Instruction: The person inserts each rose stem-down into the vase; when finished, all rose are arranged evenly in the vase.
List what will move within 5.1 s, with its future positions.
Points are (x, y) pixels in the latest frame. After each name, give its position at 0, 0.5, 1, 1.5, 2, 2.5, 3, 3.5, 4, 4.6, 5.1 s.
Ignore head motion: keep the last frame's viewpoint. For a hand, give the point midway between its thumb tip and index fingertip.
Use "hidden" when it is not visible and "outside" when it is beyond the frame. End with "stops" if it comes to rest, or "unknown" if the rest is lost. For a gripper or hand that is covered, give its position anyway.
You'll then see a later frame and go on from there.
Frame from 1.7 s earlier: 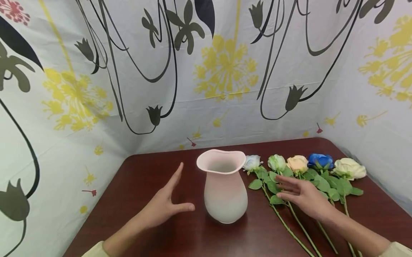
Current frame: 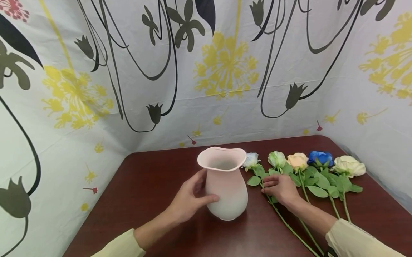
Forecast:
pale blue-white rose: (261, 181) (262, 176) (267, 165) (275, 150) (292, 129) (315, 104) (333, 80) (312, 77) (273, 98) (238, 124) (220, 135)
right hand: (266, 186) (268, 180) (273, 170) (276, 152) (296, 133) (317, 108) (332, 85) (308, 86) (269, 105) (239, 130) (224, 142)

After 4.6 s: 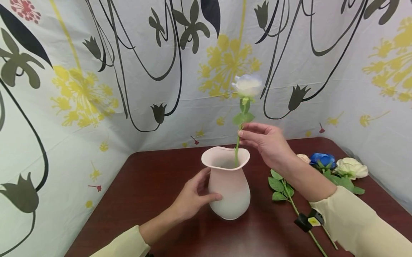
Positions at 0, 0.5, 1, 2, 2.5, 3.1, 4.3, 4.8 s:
pale blue-white rose: (242, 124) (223, 135) (214, 152) stops
right hand: (243, 130) (228, 142) (222, 149) (254, 134) (274, 141) (292, 157) (290, 179) (286, 183)

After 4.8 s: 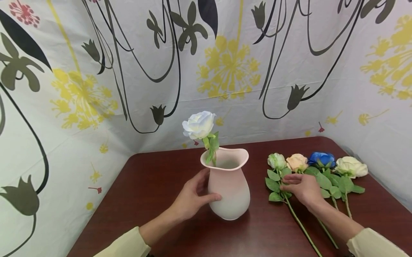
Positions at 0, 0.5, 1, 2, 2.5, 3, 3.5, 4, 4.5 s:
light green rose: (283, 191) (282, 192) (281, 192) (284, 187) (285, 183) (284, 175) (286, 168) (289, 158) (298, 137)
right hand: (286, 182) (284, 183) (282, 185) (285, 177) (282, 173) (284, 164) (287, 153) (296, 140) (310, 127)

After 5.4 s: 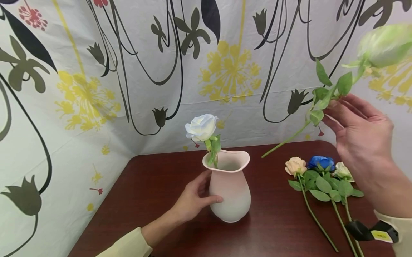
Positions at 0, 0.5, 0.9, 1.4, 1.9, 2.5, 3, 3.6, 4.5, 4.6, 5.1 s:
light green rose: (319, 109) (313, 95) (301, 97) (264, 122) (236, 144) (222, 161) (220, 165) stops
right hand: (339, 98) (340, 81) (322, 82) (276, 106) (246, 132) (231, 154) (224, 165) (222, 161) (225, 158) (229, 153) (257, 130)

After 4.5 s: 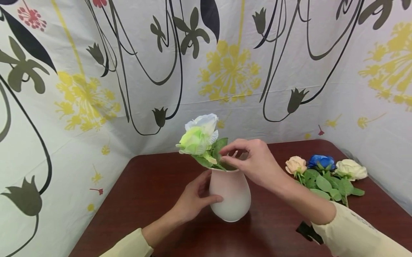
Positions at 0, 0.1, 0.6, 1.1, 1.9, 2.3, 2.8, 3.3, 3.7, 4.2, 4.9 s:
peach rose: (302, 183) (302, 183) (302, 183) (302, 183) (302, 183) (302, 183) (302, 183) (303, 185) (301, 185) (299, 184) (296, 177)
right hand: (224, 158) (228, 152) (257, 129) (286, 132) (306, 161) (310, 169) (310, 175) (307, 177) (305, 179) (303, 177) (302, 166)

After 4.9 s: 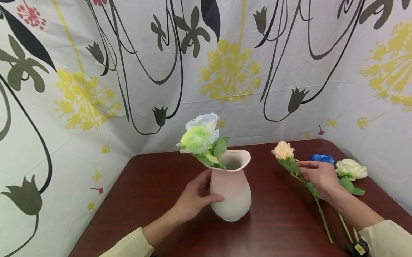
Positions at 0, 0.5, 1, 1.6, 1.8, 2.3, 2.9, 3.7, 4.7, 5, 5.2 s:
peach rose: (297, 176) (299, 167) (297, 154) (296, 127) (299, 116) (296, 102) (257, 126) (233, 157) (230, 166) stops
right hand: (302, 165) (301, 153) (303, 139) (309, 105) (314, 94) (314, 77) (266, 109) (237, 147) (255, 151) (270, 148) (285, 145)

